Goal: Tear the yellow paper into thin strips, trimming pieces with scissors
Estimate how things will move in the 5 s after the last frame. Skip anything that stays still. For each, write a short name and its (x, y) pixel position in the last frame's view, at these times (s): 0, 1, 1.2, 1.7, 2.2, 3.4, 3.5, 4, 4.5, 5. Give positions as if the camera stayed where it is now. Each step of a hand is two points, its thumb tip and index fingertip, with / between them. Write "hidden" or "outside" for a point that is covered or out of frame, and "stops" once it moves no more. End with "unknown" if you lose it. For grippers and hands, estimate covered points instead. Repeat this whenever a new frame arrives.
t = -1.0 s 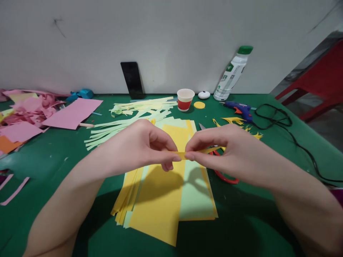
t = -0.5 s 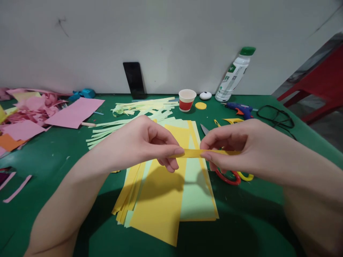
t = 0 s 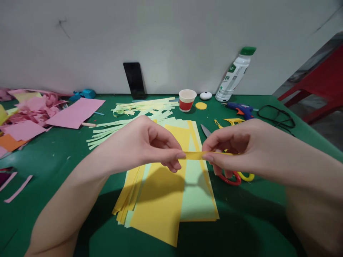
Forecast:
long yellow paper strip: (197, 155) (200, 146) (200, 149) (209, 150) (232, 119) (253, 102) (281, 119) (263, 127) (237, 137) (230, 132)
left hand: (184, 158)/(185, 166) (189, 141)/(192, 136) (194, 148)/(201, 155) (179, 148)/(180, 153) (178, 127)/(176, 122) (200, 148)/(181, 174) (199, 150)/(179, 177) (193, 155)/(169, 179) (183, 158)/(154, 177) (174, 149)/(149, 169)
right hand: (203, 157)/(204, 163) (203, 151)/(209, 160) (199, 151)/(201, 165) (215, 152)/(222, 164) (225, 125)/(234, 129) (199, 148)/(198, 153) (202, 149)/(206, 153) (240, 138)/(245, 140) (268, 139)/(276, 138) (299, 103)/(304, 110)

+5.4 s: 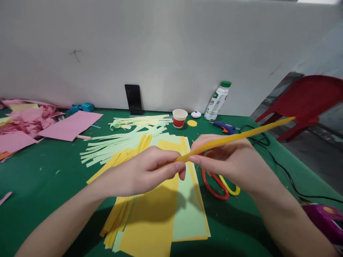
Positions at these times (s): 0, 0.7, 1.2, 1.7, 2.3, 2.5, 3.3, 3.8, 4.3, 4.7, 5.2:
long yellow paper strip: (228, 140) (237, 148) (235, 134) (232, 129) (172, 115) (156, 112) (145, 130) (150, 120) (135, 108) (124, 103) (101, 95)
left hand: (185, 164)/(177, 182) (182, 157)/(176, 175) (176, 159)/(164, 177) (157, 155)/(148, 172) unknown
right hand: (188, 160)/(188, 159) (180, 157)/(180, 165) (205, 145)/(207, 144) (247, 128)/(249, 129) (280, 101)/(284, 102) (224, 116)/(222, 118) (182, 140)/(179, 142) (181, 143)/(182, 148) (180, 147)/(182, 156) (184, 143)/(187, 150) (193, 137)/(195, 142)

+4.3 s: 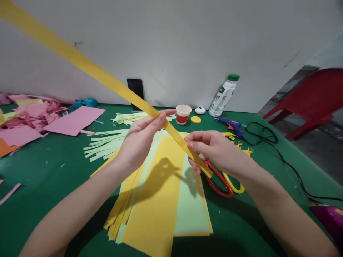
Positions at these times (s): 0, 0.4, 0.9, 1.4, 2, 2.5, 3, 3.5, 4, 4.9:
long yellow paper strip: (137, 101) (125, 95) (101, 87) (147, 112) (135, 101) (174, 109) (205, 122) (201, 134) (192, 136) (201, 142)
left hand: (166, 113)/(175, 113) (154, 105)/(160, 114) (114, 83)/(125, 80) (179, 126)/(175, 145) (139, 98)/(144, 107) (157, 108)/(163, 107) (206, 160)/(207, 160) (186, 147)/(184, 144) (183, 144)/(179, 155) (195, 156)/(203, 147)
right hand: (184, 143)/(186, 153) (189, 139)/(192, 147) (198, 133)/(200, 138) (181, 137)/(180, 146) (213, 124)/(216, 134) (207, 115)/(209, 116) (198, 126)/(197, 119) (185, 142)/(182, 137) (190, 132)/(188, 139) (197, 143)/(196, 168)

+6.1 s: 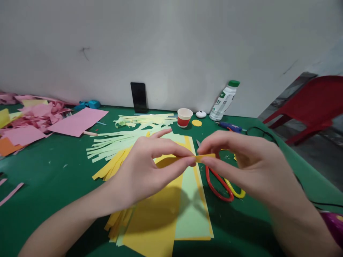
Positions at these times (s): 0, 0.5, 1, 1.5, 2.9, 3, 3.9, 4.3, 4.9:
long yellow paper strip: (180, 158) (193, 154) (210, 120) (199, 153) (222, 135) (225, 130) (220, 154) (237, 151) (255, 163)
left hand: (193, 157)/(192, 167) (181, 151)/(191, 153) (150, 129)/(152, 139) (170, 124)/(178, 123) (180, 152)/(178, 172) (180, 150)/(178, 169) (171, 152)/(169, 160) (161, 128)/(162, 133) (183, 154)/(184, 160)

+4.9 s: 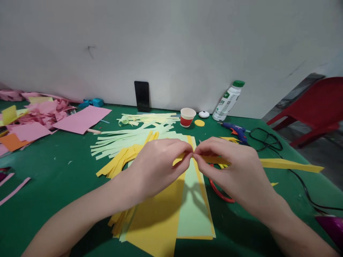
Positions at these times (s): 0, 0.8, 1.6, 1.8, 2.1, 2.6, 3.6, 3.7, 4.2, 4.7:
long yellow paper strip: (263, 163) (233, 151) (251, 161) (256, 160) (267, 158) (207, 154) (177, 132) (177, 132) (184, 153) (176, 139)
left hand: (188, 153)/(189, 159) (166, 132)/(168, 135) (184, 147)/(187, 153) (177, 141)/(180, 145) (166, 125)/(165, 129) (184, 144)/(184, 149) (161, 127)/(158, 133) (158, 127)/(155, 129) (194, 151)/(185, 161) (176, 136)/(170, 144)
right hand: (198, 155)/(197, 160) (209, 145)/(208, 149) (197, 151)/(196, 155) (203, 148)/(201, 152) (209, 145)/(210, 149) (192, 148)/(192, 153) (220, 142)/(221, 147) (223, 142)/(225, 148) (202, 152)/(203, 159) (232, 143)/(237, 151)

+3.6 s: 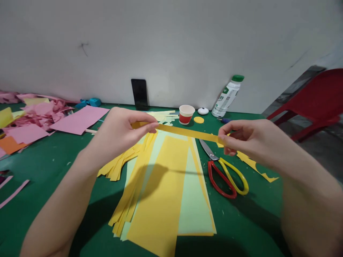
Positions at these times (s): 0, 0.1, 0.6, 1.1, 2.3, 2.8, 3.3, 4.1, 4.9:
long yellow paper strip: (174, 130) (175, 130) (182, 151) (174, 137) (187, 149) (179, 140) (174, 137) (187, 147) (205, 148)
left hand: (157, 125)/(155, 131) (154, 125)/(152, 127) (193, 149)/(183, 160) (173, 134)/(168, 142) (181, 150)/(179, 160) (166, 139)/(168, 150) (167, 138)/(167, 148) (177, 143)/(178, 149) (141, 115)/(142, 117)
right hand: (219, 139)/(220, 144) (222, 139)/(224, 144) (201, 150)/(202, 157) (232, 139)/(237, 147) (193, 149)/(190, 155) (220, 135)/(223, 140) (243, 117)/(238, 116) (196, 152)/(207, 166) (204, 147)/(207, 159)

